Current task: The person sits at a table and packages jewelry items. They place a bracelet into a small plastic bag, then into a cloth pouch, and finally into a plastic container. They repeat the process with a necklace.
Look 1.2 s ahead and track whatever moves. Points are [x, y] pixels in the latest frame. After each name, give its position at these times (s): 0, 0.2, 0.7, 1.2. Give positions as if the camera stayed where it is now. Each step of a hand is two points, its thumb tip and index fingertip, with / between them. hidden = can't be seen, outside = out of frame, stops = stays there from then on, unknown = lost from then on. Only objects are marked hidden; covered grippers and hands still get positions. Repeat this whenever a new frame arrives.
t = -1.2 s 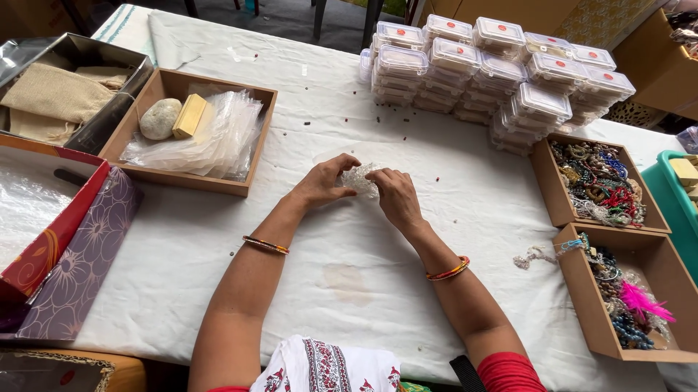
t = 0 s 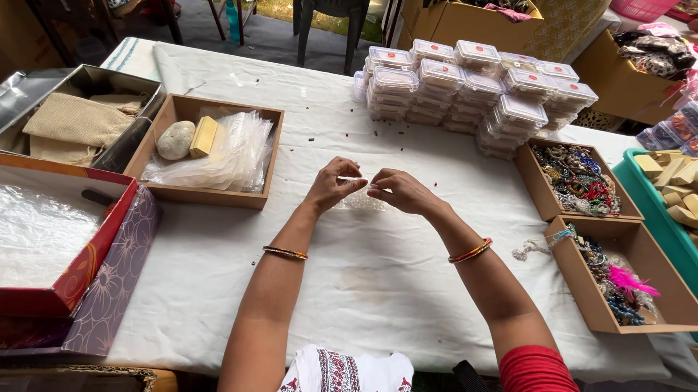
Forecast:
left hand: [367, 182]/[358, 170] [364, 196]/[359, 189] [359, 188]/[353, 182] [358, 180]/[353, 176]
right hand: [368, 195]/[373, 196] [367, 206]/[377, 191] [369, 186]/[366, 178] [364, 195]/[360, 187]

